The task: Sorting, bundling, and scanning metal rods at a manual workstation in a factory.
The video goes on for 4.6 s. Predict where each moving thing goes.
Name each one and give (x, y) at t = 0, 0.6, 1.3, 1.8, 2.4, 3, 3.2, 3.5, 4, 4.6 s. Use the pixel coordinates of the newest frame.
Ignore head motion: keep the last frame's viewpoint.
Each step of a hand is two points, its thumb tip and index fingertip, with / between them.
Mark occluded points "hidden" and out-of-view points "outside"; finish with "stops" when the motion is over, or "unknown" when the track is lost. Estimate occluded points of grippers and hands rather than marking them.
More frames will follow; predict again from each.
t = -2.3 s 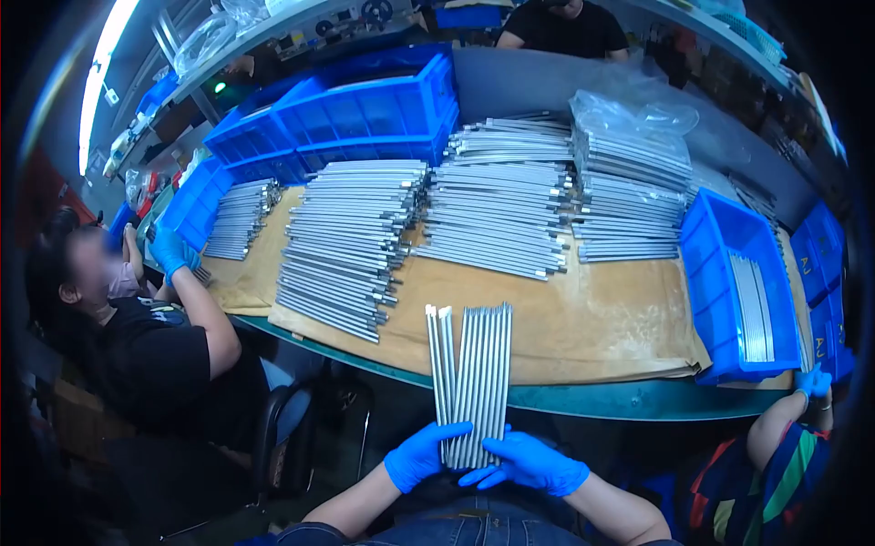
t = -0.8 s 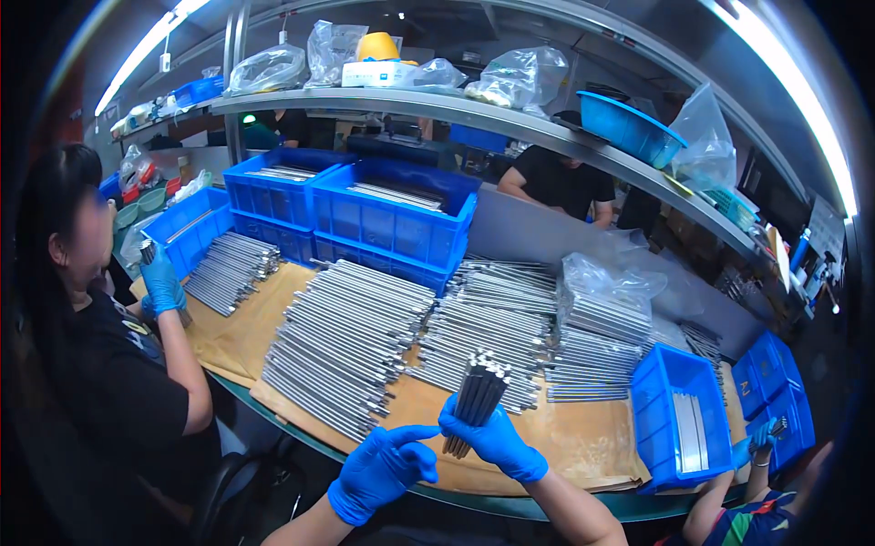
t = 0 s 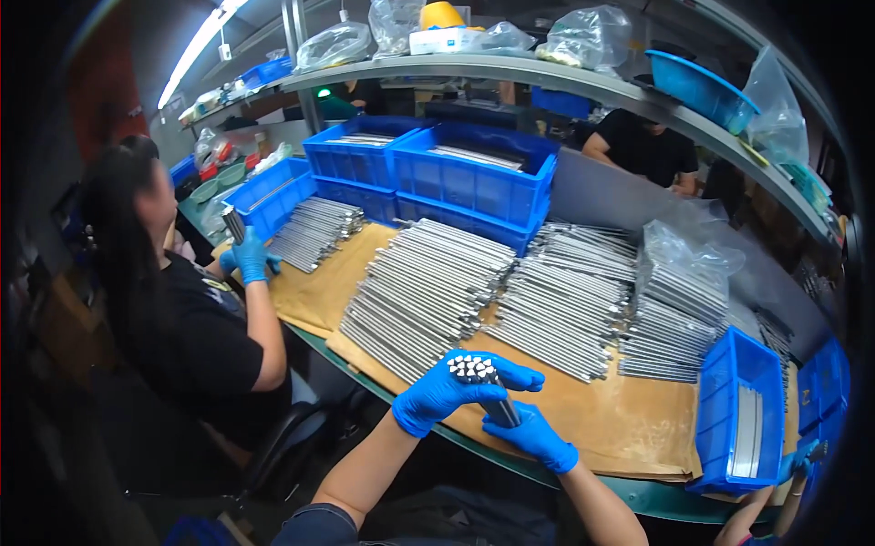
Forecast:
bundle of metal rods: (489, 393) (503, 384) (511, 375) (499, 390) (507, 392) (510, 375) (522, 364) (535, 415) (537, 469) (536, 469)
left hand: (501, 399)/(522, 373) (517, 380)/(536, 353) (522, 371)/(547, 348) (487, 417)/(536, 379) (500, 423)/(552, 362) (520, 390)/(545, 349) (532, 393)/(546, 376) (535, 384)/(547, 388) (529, 480)/(536, 490) (527, 481)/(534, 486)
right hand: (485, 429)/(484, 414) (485, 425)/(485, 412) (486, 422)/(487, 411) (484, 431)/(483, 409) (486, 424)/(487, 404) (489, 417)/(491, 406) (495, 414)/(495, 404) (510, 451)/(502, 456) (514, 497)/(505, 499) (512, 495)/(496, 495)

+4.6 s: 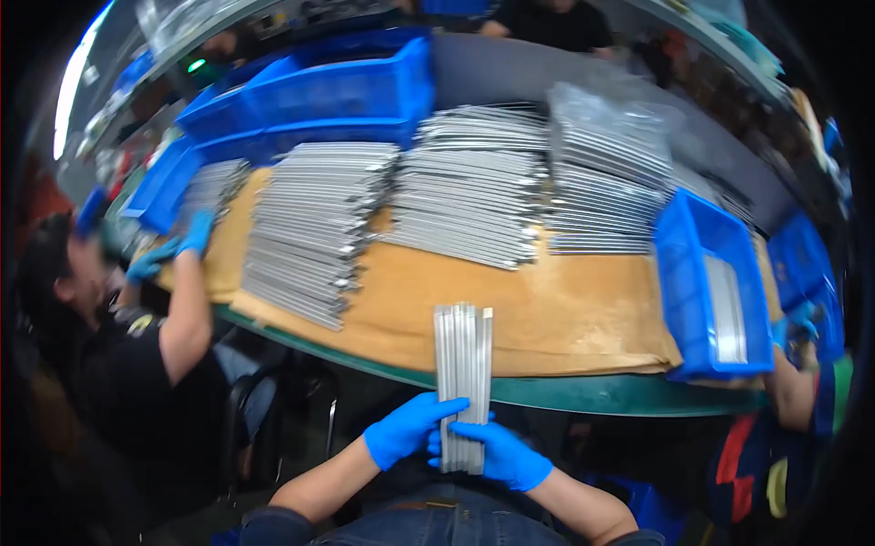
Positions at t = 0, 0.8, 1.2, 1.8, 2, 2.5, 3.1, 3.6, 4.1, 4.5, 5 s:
bundle of metal rods: (463, 389) (722, 266) (739, 305) (720, 290) (720, 290) hidden hidden hidden hidden hidden hidden
bundle of metal rods: (602, 233) (602, 233) (602, 233) (602, 233) (602, 233) (602, 233) (588, 238) (591, 242) stops
left hand: (466, 402)/(480, 404) (416, 386)/(434, 382) (406, 373)/(425, 376) (422, 361)/(440, 363) (439, 335)/(452, 329) (452, 344)/(456, 333) stops
right hand: (454, 422)/(438, 424) (687, 323)/(687, 310) (738, 317)/(739, 314) (697, 280)/(704, 272) (598, 263)/(599, 237) (568, 228)/(576, 215) (565, 226)/(573, 217) (569, 229)/(575, 221) (571, 243)/(573, 226) (595, 269)/(583, 236) (596, 254)/(585, 235)

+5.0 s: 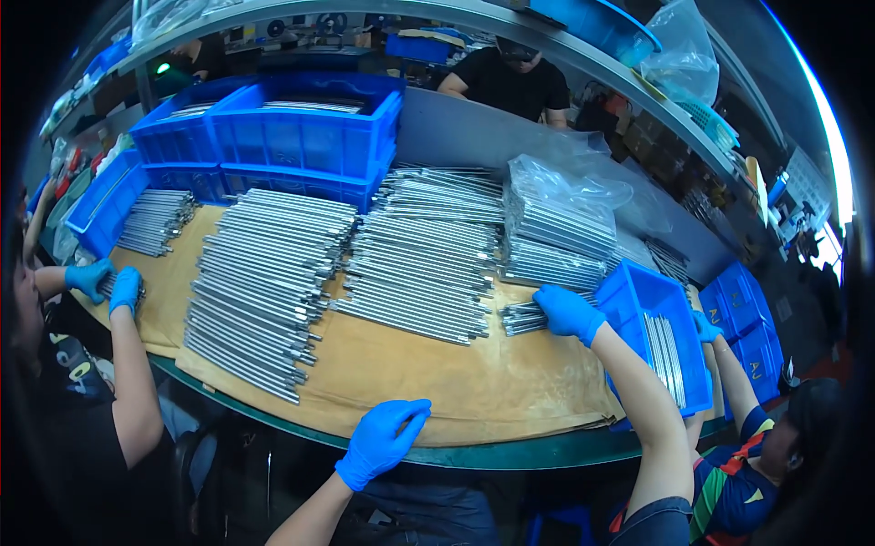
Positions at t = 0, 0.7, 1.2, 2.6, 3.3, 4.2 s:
bundle of metal rods: (548, 313) (560, 330) (558, 326) (437, 359) (444, 348) (467, 391)
left hand: (424, 420)/(427, 406) (426, 419)/(428, 405) (432, 413)/(432, 400) (480, 372)/(500, 311) (494, 346)/(497, 318) (529, 422)/(519, 415)
right hand: (549, 320)/(539, 303) (553, 342)/(547, 326) (553, 336)/(551, 326) (403, 392)/(401, 371) (402, 391)/(405, 376) (412, 407)/(411, 376)

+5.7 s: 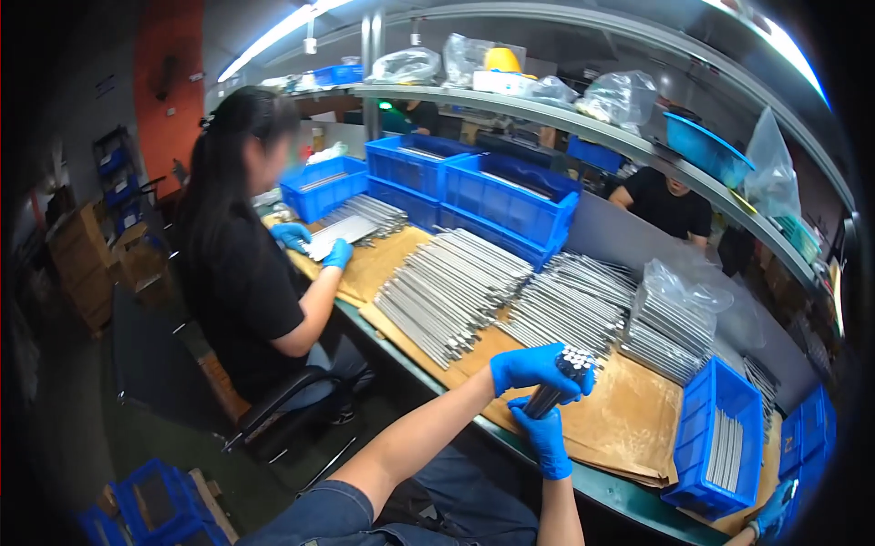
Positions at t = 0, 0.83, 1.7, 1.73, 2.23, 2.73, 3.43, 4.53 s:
bundle of metal rods: (556, 384) (541, 378) (524, 460) (523, 459) (511, 459) (510, 459) (507, 452) (497, 452)
left hand: (577, 395)/(580, 391) (551, 408)/(558, 398) (525, 472)/(528, 488) (525, 471)/(528, 487) (505, 464)/(508, 479) (505, 472)/(508, 475) (501, 468)/(504, 469) (487, 465)/(489, 467)
right hand: (514, 409)/(517, 403) (510, 412)/(518, 402) (495, 489)/(483, 489) (494, 489)/(481, 488) (495, 491)/(477, 485) (487, 499)/(477, 487) (501, 487)/(483, 486) (489, 501)/(480, 492)

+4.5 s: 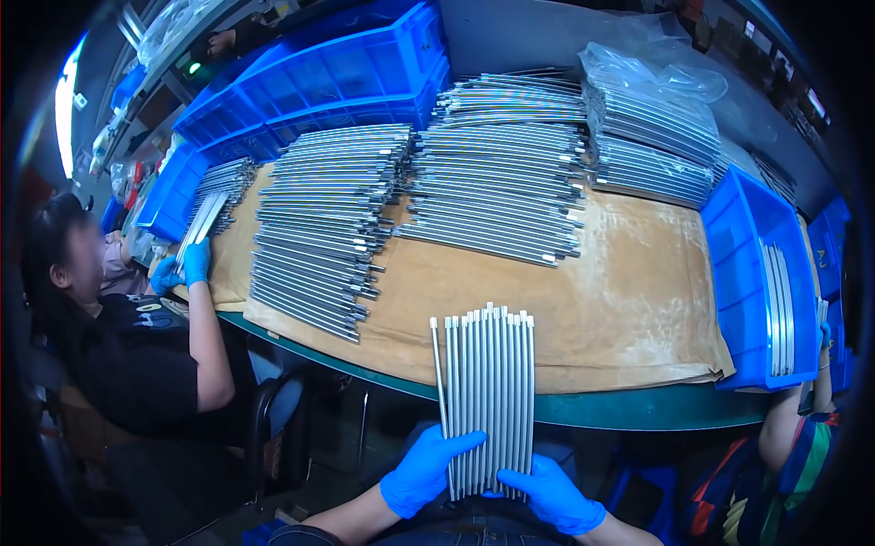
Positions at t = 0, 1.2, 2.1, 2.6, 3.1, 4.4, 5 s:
left hand: (478, 434)/(486, 424) (476, 436)/(485, 421) (471, 422)/(485, 413) (461, 419)/(479, 409) (473, 442)/(486, 425) (466, 436)/(481, 427) (466, 436)/(483, 423)
right hand: (501, 473)/(489, 456) (491, 475)/(489, 455) (507, 466)/(461, 454) (518, 460)/(475, 442) (518, 463)/(483, 440) (504, 472)/(487, 451) (487, 470)/(484, 446)

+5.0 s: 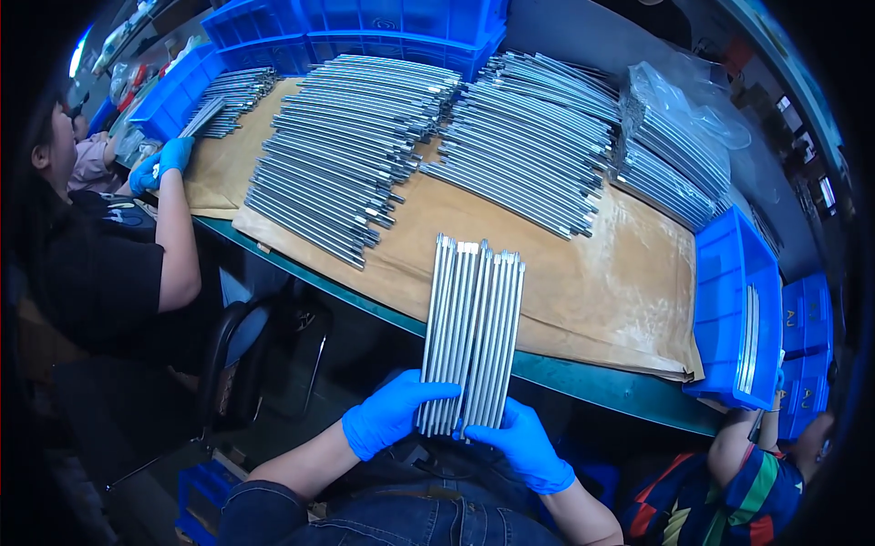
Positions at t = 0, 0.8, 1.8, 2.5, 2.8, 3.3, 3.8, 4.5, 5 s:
bundle of metal rods: (470, 340) (438, 342) (445, 183) (497, 231) (479, 223) (425, 244) (438, 212) stops
left hand: (454, 388)/(467, 379) (434, 388)/(465, 383) (474, 160)/(480, 109) (552, 239)/(570, 209) (530, 211)/(553, 188) (435, 250)/(469, 211) (456, 183)/(479, 153) (439, 175)/(441, 144) (433, 179)/(433, 148)
right hand: (470, 426)/(467, 403) (483, 395)/(456, 354) (428, 225)/(428, 206) (447, 291)/(441, 262) (443, 280)/(434, 254) (428, 285)/(429, 271) (433, 275)/(431, 256) (438, 270)/(432, 258) (440, 271)/(432, 257)

